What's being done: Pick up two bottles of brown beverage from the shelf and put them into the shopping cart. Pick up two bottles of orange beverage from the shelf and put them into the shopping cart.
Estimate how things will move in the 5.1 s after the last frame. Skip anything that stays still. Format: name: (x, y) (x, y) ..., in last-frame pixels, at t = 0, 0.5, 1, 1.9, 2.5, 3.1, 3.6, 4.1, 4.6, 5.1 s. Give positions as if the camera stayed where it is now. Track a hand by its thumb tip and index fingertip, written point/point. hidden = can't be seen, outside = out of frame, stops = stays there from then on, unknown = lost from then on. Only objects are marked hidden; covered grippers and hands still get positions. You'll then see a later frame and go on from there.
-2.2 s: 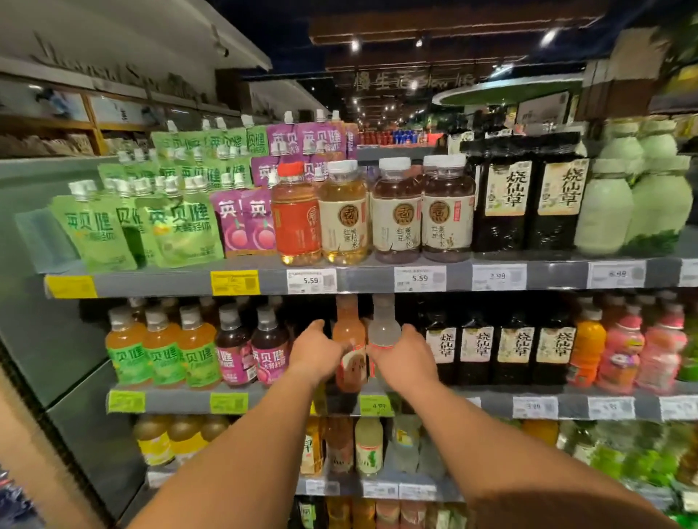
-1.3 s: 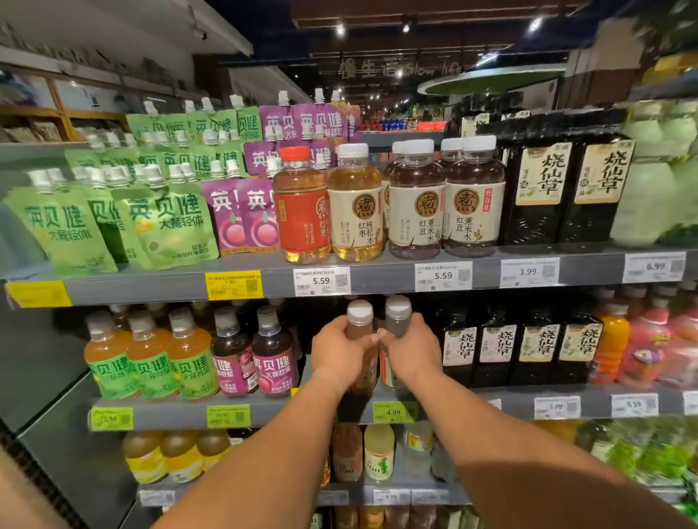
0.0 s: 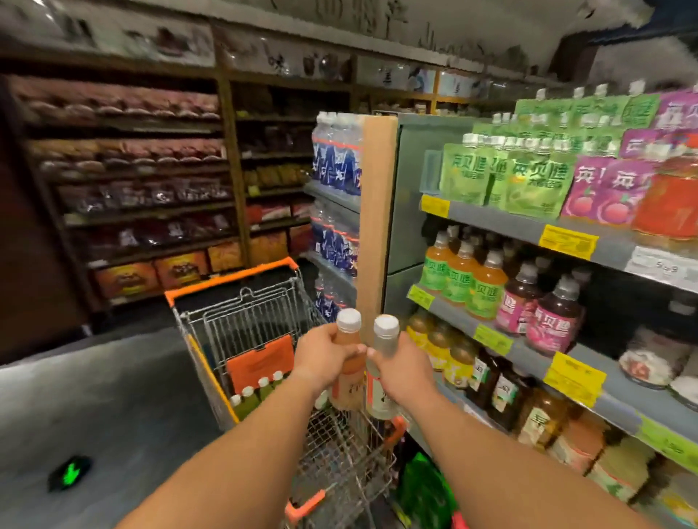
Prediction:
peach-orange drink bottle with white cap: (348, 361) (276, 352) (257, 352) (308, 399) (310, 404) stops
cloudy white drink bottle with white cap: (382, 368) (304, 351) (276, 343) (326, 396) stops
left hand: (366, 349)/(357, 340) (292, 337)/(281, 333) (266, 341)/(256, 339) (311, 394)/(306, 392) (317, 399)/(307, 394) (317, 399)/(302, 392) (301, 370)/(294, 355) (383, 327)/(382, 295) outside unknown
right hand: (367, 347)/(385, 343) (290, 337)/(301, 333) (265, 332)/(270, 330) (317, 393)/(319, 388) (321, 392)/(328, 388) (320, 396)/(330, 389) (306, 361)/(314, 356) (389, 312)/(421, 305) outside unknown

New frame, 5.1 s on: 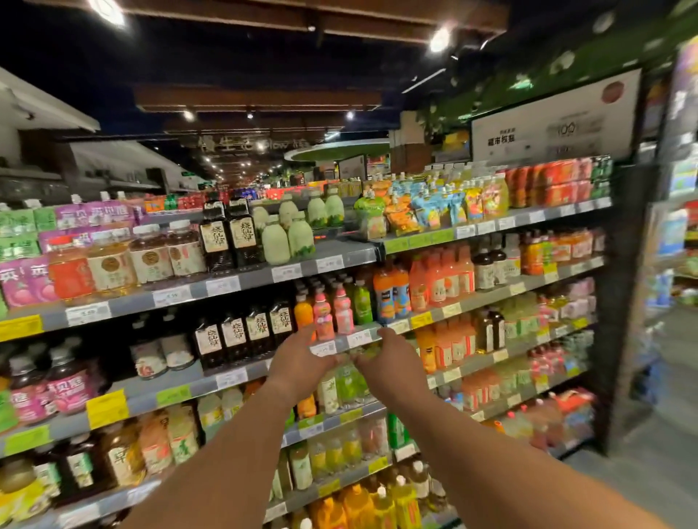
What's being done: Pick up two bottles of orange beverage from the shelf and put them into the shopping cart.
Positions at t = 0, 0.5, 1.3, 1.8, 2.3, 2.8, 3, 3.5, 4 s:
small pink bottle with sports cap: (323, 316) (323, 316) (324, 315) (326, 314) (313, 308) (153, 455) outside outside outside
small pink bottle with sports cap: (344, 311) (344, 311) (343, 309) (340, 308) (330, 302) (190, 421) (77, 514) outside outside
left hand: (340, 354)/(322, 322) (339, 320)/(315, 306) (336, 304)/(323, 299) (335, 309)/(326, 307) (328, 305)/(316, 300) (180, 438)/(160, 438) outside outside outside
right hand: (351, 349)/(368, 336) (353, 323)/(368, 312) (341, 303)/(352, 301) (341, 302)/(346, 302) (329, 302)/(332, 299) (181, 414)/(188, 419) (60, 513)/(76, 518) outside outside

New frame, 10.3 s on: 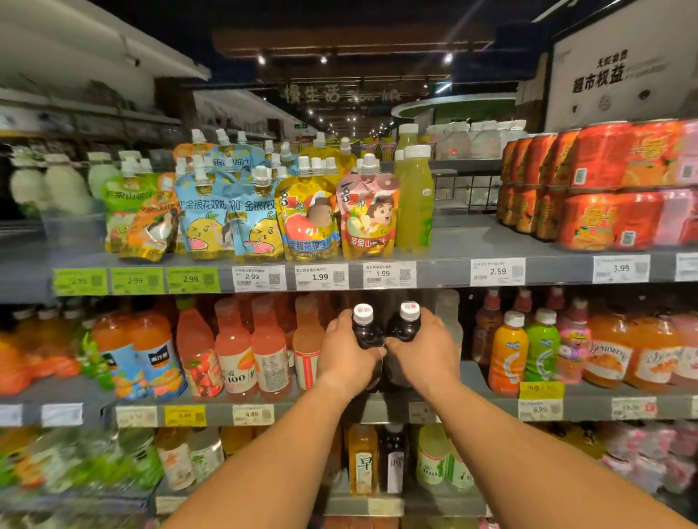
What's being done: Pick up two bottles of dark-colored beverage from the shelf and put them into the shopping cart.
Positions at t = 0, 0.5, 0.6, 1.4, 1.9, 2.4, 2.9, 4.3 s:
dark drink bottle with white cap: (366, 344) (190, 422) (83, 467) outside outside outside outside outside
dark drink bottle with white cap: (404, 341) (252, 407) (173, 437) outside outside outside outside outside
left hand: (383, 349)/(362, 317) (212, 418)/(188, 388) (105, 458)/(78, 426) outside outside outside outside outside
right hand: (389, 338)/(406, 319) (216, 413)/(242, 391) (129, 445)/(158, 420) outside outside outside outside outside

